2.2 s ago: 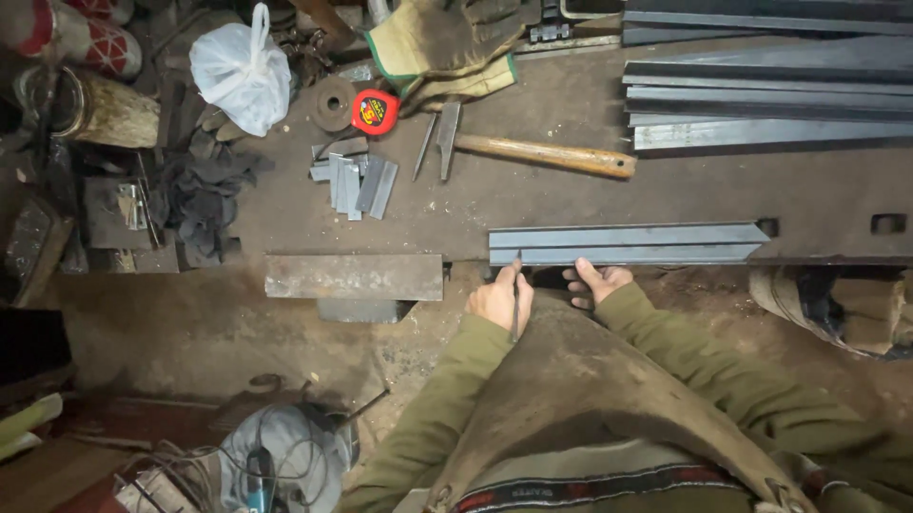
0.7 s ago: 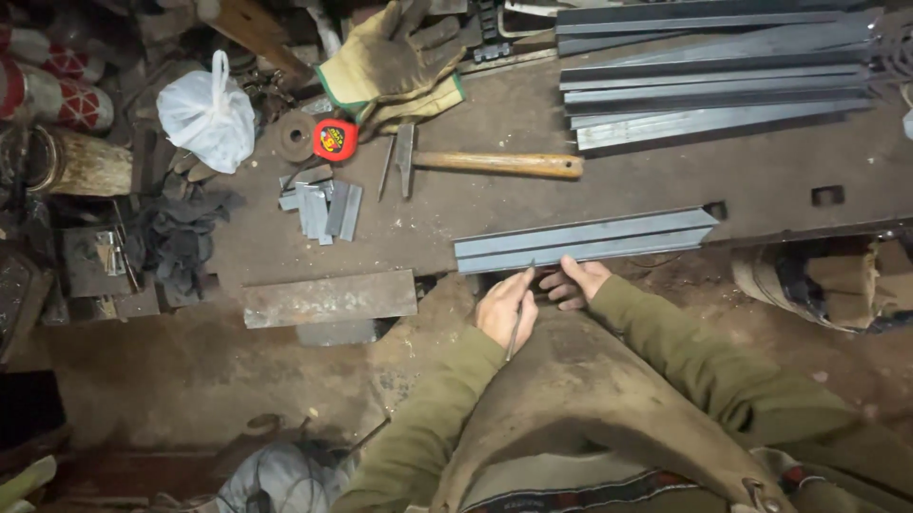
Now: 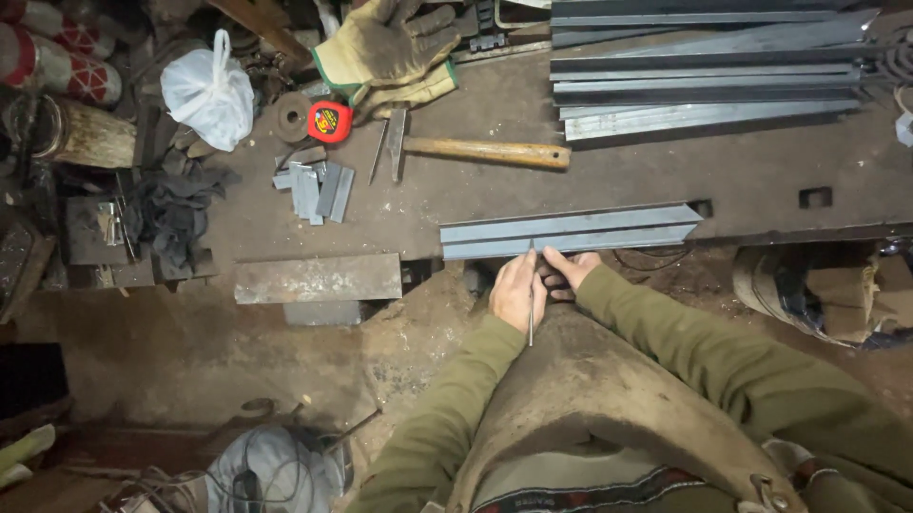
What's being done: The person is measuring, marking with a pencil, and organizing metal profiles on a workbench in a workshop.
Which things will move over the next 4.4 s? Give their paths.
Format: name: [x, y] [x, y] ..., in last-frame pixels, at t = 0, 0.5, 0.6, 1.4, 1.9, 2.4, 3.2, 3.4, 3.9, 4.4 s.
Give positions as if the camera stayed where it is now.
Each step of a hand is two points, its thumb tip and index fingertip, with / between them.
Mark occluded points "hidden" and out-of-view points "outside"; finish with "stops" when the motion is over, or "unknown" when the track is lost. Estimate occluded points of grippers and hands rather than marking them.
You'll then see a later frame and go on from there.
grey metal angle profile with mitred end: [568, 244] [567, 241] [566, 241] [574, 242] [577, 242] [570, 242] [579, 240] [583, 240] [587, 241] [591, 239]
thin silver marking pencil: [531, 295] [531, 294] [530, 294] [531, 282] [526, 284] [498, 287] [599, 291] [602, 292] [602, 287] [606, 281]
left hand: [536, 277]/[531, 250] [536, 276]/[530, 250] [535, 275]/[530, 249] [539, 264]/[534, 250] [531, 272]/[536, 257] [510, 268]/[526, 247] [605, 270]/[598, 243] [607, 271]/[602, 245] [607, 261]/[600, 243] [615, 258]/[603, 251]
right hand: [547, 250]/[541, 260] [545, 249]/[541, 260] [545, 248]/[540, 260] [545, 251]/[539, 261] [546, 252]/[540, 259] [607, 248]/[594, 263] stops

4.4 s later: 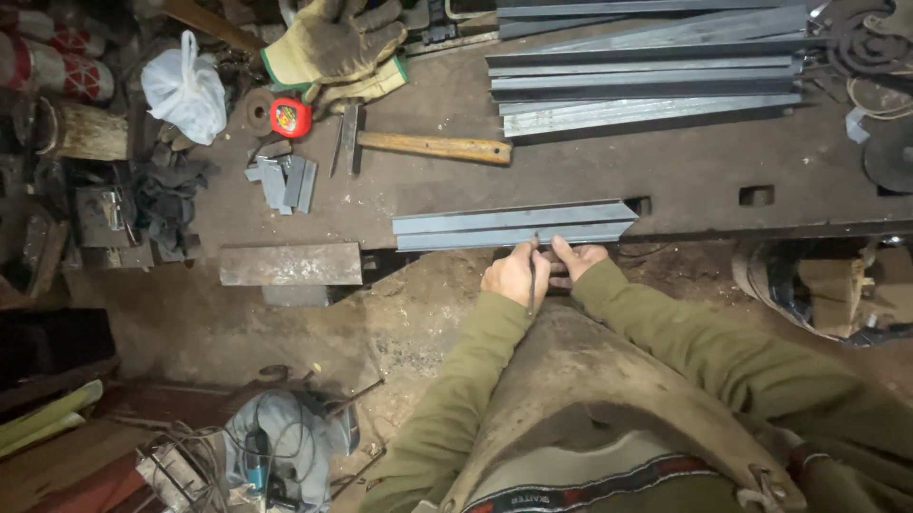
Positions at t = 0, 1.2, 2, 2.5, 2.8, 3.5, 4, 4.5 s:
grey metal angle profile with mitred end: [514, 237] [477, 270] [597, 108] [634, 79] [645, 69] stops
grey metal angle profile with mitred end: [514, 218] [514, 218] [514, 218] [514, 218] [533, 210] [589, 126] [623, 2] outside
thin silver marking pencil: [534, 278] [436, 274] [526, 131] [531, 101] [473, 207] [512, 116] outside [571, 11]
left hand: [540, 255]/[535, 246] [460, 259]/[452, 282] [518, 121]/[528, 109] [535, 105]/[534, 74] [487, 227]/[478, 194] [526, 137]/[526, 103] [547, 24]/outside [569, 14]/[572, 3]
right hand: [557, 241]/[547, 248] [519, 316]/[535, 277] [649, 123]/[655, 89] [684, 69]/[696, 53] [610, 184]/[615, 151] [668, 110]/[659, 60] [698, 8]/outside outside

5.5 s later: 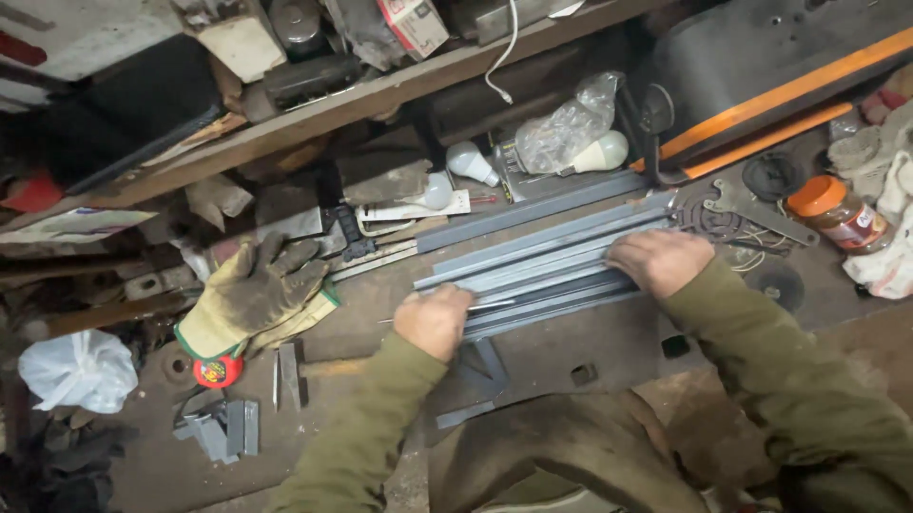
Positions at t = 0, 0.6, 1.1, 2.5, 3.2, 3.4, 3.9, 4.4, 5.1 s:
long dark metal angle profile: [531, 212] [508, 210] [518, 247] [602, 252] stops
thin silver marking pencil: [464, 309] [454, 210] [433, 271] [398, 482] [373, 457] [383, 442] [363, 416] stops
few short flat metal strips: [478, 379] [478, 379] [478, 379] [488, 363] [500, 396] [503, 398] [476, 393] [460, 414] [470, 411]
left hand: [456, 307]/[463, 301] [452, 212]/[452, 209] [452, 277]/[431, 254] [408, 504]/[390, 494] [362, 479]/[365, 464] [370, 459]/[376, 446] [442, 446]/[445, 426] [429, 452]/[432, 433] [425, 462]/[430, 445]
right hand: [612, 265]/[610, 253] [560, 196]/[549, 178] [570, 226]/[573, 217] [473, 419]/[487, 390] [493, 456]/[488, 426] [500, 458]/[496, 426] [460, 465]/[462, 436] [442, 463]/[448, 448] [466, 439]/[460, 434]

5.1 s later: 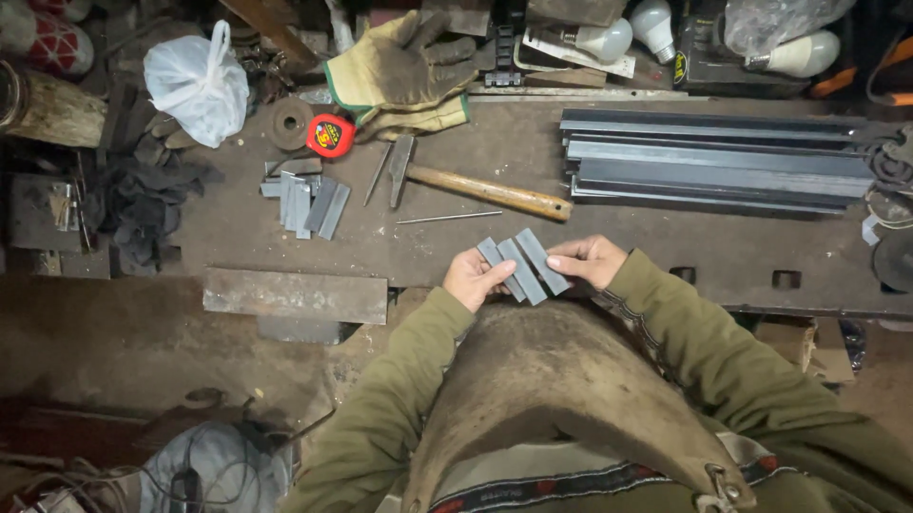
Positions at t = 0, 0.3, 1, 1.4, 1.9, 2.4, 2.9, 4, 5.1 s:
few short flat metal strips: [524, 266] [517, 265] [515, 273] [480, 274] [384, 264] [376, 243] [370, 243] [338, 232] [338, 232]
stack of short grey metal strips: [297, 204] [297, 204] [297, 204] [297, 204] [297, 204] [305, 210] [311, 219] [307, 291] [335, 299]
left hand: [510, 264]/[514, 256] [505, 262]/[510, 250] [504, 273]/[516, 261] [489, 273]/[492, 256] [402, 269]/[404, 247] [303, 224]/[272, 205] [307, 228]/[296, 216] [267, 278]/[306, 278] [319, 299]/[340, 290]
right hand: [552, 261]/[539, 261] [545, 270]/[535, 265] [547, 259]/[539, 253] [493, 294]/[494, 259] [385, 285]/[379, 252] [395, 253]/[388, 234] [383, 264]/[381, 232] [356, 236]/[348, 214] [305, 341]/[278, 257]

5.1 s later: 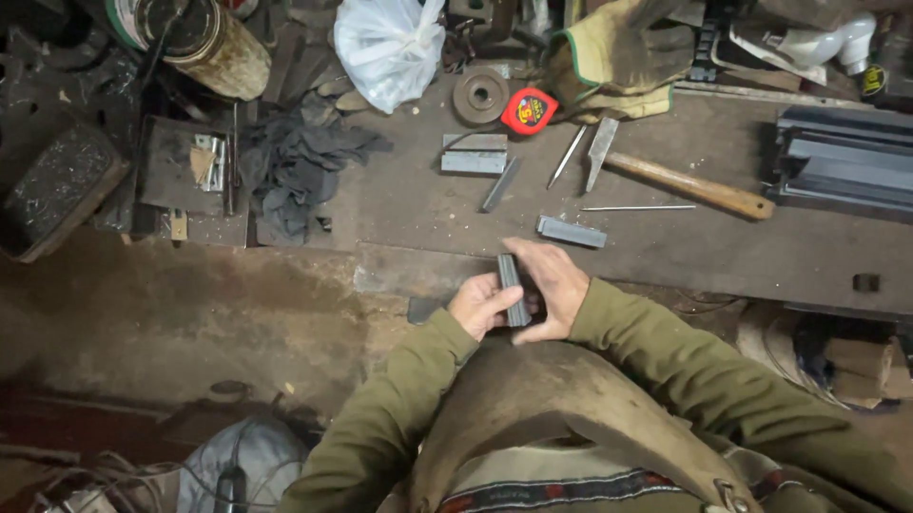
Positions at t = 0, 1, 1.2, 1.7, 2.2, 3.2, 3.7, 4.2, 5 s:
few short flat metal strips: [571, 232] [523, 276] [529, 290] [534, 298] hidden hidden hidden hidden hidden
stack of short grey metal strips: [512, 289] [512, 279] [520, 290] [522, 299] [504, 294] [477, 311] [428, 278] [408, 245] [403, 207]
small stack of light grey metal strips: [474, 162] [474, 162] [474, 162] [474, 162] [474, 162] [474, 162] [474, 162] [455, 168] [458, 171]
left hand: [514, 289]/[529, 281] [511, 280]/[519, 269] [516, 291]/[527, 278] [533, 308]/[546, 292] [528, 293]/[529, 277] [495, 298]/[496, 276] [428, 279]/[431, 261] [408, 251]/[406, 225] [391, 216]/[405, 187]
right hand: [522, 337]/[514, 240] [525, 275]/[526, 264] [534, 283]/[538, 275] [535, 294]/[516, 269] [525, 327]/[485, 261] [483, 331]/[443, 262] [448, 232]/[457, 177] [476, 185]/[480, 158] [480, 183]/[477, 160]

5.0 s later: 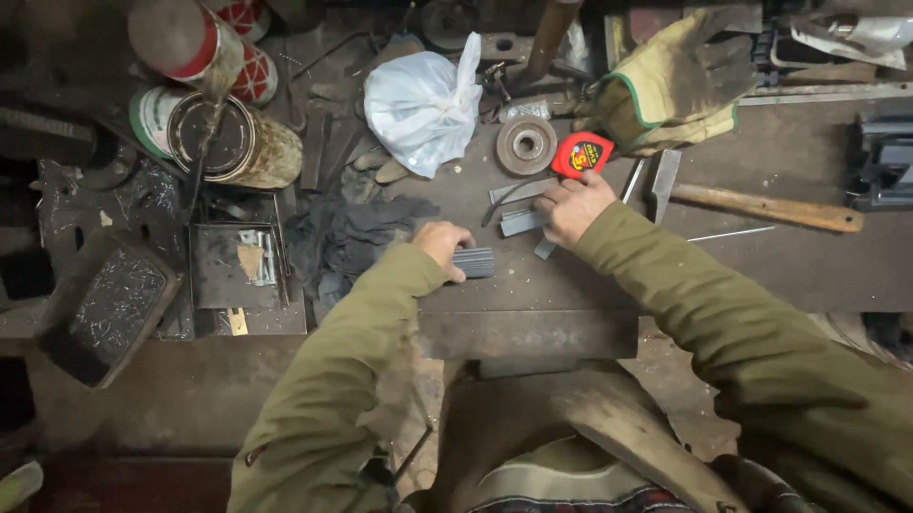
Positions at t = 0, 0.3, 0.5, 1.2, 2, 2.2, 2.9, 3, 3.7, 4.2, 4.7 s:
red tape measure: [582, 154] [579, 154] [580, 152] [802, 260] [813, 266] stops
stack of short grey metal strips: [468, 262] [468, 254] [468, 248] [474, 241] hidden hidden hidden hidden hidden [455, 245] hidden
short flat grey metal strip: [546, 247] [546, 247] [546, 247] [546, 247] [546, 247] [546, 247] [546, 247] [546, 247] [546, 247] [561, 234] [528, 193]
small stack of light grey metal strips: [525, 221] [537, 216] [537, 216] [537, 216] [553, 204] [547, 183] [540, 177] [539, 177] [535, 179] [521, 186] [528, 187]
left hand: [461, 277]/[469, 244] [460, 268]/[468, 239] [460, 264]/[469, 239] [458, 248]/[461, 236] [533, 213]/[531, 200] [527, 190]/[525, 184] [507, 189]/[509, 177] [508, 190]/[510, 176] [510, 189]/[511, 177] [554, 257]/[543, 234] [511, 207]/[509, 186]
right hand: [551, 228]/[544, 206] [578, 181]/[566, 149] [591, 173]/[575, 136] [810, 273]/[810, 247] [635, 262]/[635, 246] [611, 228]/[617, 208] [556, 192]/[562, 159] [554, 192]/[562, 165] [574, 193]/[582, 173] [590, 233]/[583, 214] [555, 207]/[554, 166]

